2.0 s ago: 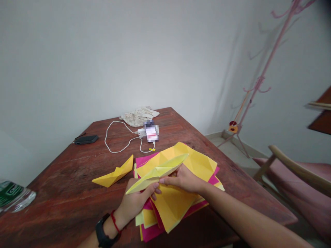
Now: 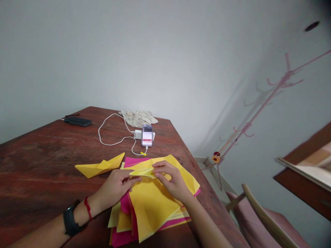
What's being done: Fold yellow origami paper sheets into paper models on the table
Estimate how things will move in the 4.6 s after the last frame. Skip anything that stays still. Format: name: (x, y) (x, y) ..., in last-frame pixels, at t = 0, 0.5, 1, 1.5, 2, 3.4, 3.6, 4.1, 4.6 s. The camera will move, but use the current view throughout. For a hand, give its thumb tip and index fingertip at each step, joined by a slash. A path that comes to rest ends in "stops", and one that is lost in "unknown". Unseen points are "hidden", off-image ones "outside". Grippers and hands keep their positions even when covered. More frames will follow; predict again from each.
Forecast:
pale yellow paper boat: (147, 172) (149, 179) (154, 169) (154, 165) (164, 163) (155, 180) (158, 171) stops
golden yellow paper boat: (101, 167) (101, 167) (101, 167) (98, 158) (118, 146) (143, 184) (144, 179) (144, 177) (145, 175)
left hand: (139, 179)/(140, 183) (138, 181)/(144, 184) (120, 165)/(126, 153) (115, 166)/(127, 157) (124, 168)/(135, 165) (147, 194)/(150, 177) (144, 184)/(145, 171) (142, 179)/(142, 166) (141, 178)/(140, 164)
right hand: (155, 176)/(153, 175) (150, 184)/(151, 177) (156, 171)/(157, 173) (157, 171)/(158, 175) (161, 167)/(161, 168) (150, 185)/(147, 186) (156, 172)/(155, 176) (158, 168)/(159, 176) (157, 168)/(153, 172)

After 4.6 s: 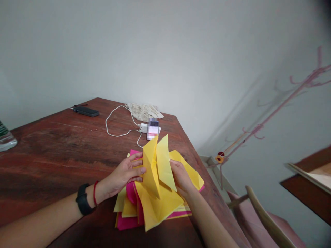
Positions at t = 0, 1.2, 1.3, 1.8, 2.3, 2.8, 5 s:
pale yellow paper boat: (164, 164) (166, 163) (166, 163) (165, 165) (162, 168) hidden (117, 156)
golden yellow paper boat: (151, 167) (150, 167) (150, 167) (150, 167) (151, 167) (152, 175) (110, 158)
left hand: (147, 171)/(145, 157) (146, 169)/(144, 159) (146, 169)/(144, 159) (147, 170)/(145, 160) (149, 172)/(146, 161) (153, 183)/(154, 171) (133, 209)/(147, 188)
right hand: (163, 162)/(159, 166) (162, 164)/(157, 164) (161, 165)/(157, 164) (164, 162)/(158, 165) (160, 168)/(158, 176) (150, 179)/(144, 178) unknown

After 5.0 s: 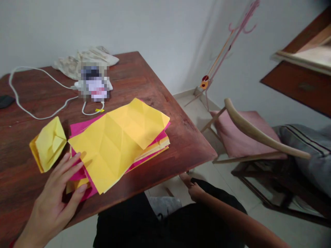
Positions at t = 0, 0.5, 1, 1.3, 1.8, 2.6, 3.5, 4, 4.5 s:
creased yellow paper sheet: (120, 138) (120, 138) (120, 138) (120, 138) (123, 138) (119, 139) (126, 149) (127, 149) (121, 149)
left hand: (85, 183)/(83, 162) (87, 190)/(92, 175) (98, 188)/(103, 159) (105, 151)/(108, 134) (111, 159)/(113, 142) (86, 158)/(99, 148) (88, 145)/(103, 140) (95, 143)/(108, 139) (95, 145)/(108, 141)

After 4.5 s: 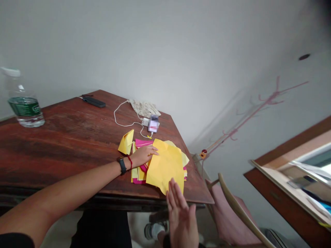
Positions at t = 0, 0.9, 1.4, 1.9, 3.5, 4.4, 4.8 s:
creased yellow paper sheet: (165, 165) (162, 166) (167, 168) (169, 153) (174, 153) (176, 160) (173, 159)
left hand: (151, 155)/(159, 157) (155, 153)/(157, 150) (157, 159)/(161, 158) (156, 149)/(158, 146) unknown
right hand: (177, 195)/(163, 183) (204, 178)/(190, 170) (185, 165)/(181, 166) (179, 170)/(184, 158) (182, 168)/(185, 175) (184, 170)/(183, 163) (181, 171)/(179, 165)

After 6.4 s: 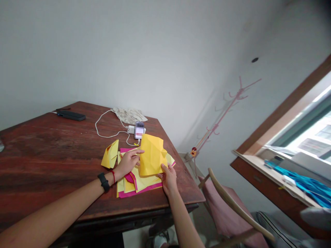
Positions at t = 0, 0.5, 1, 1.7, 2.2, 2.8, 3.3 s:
creased yellow paper sheet: (153, 155) (152, 158) (154, 166) (151, 170) (150, 171) (153, 165) (155, 163)
left hand: (141, 159)/(144, 153) (142, 158)/(145, 154) (142, 162)/(148, 160) (147, 164)/(148, 161) (146, 161)/(149, 156) (141, 157)/(146, 155) (145, 164)/(148, 162)
right hand: (161, 165)/(162, 163) (168, 163)/(162, 162) (162, 163)/(160, 163) (160, 166)/(161, 162) (156, 169)/(157, 162) (159, 166)/(160, 162) (165, 163)/(162, 160)

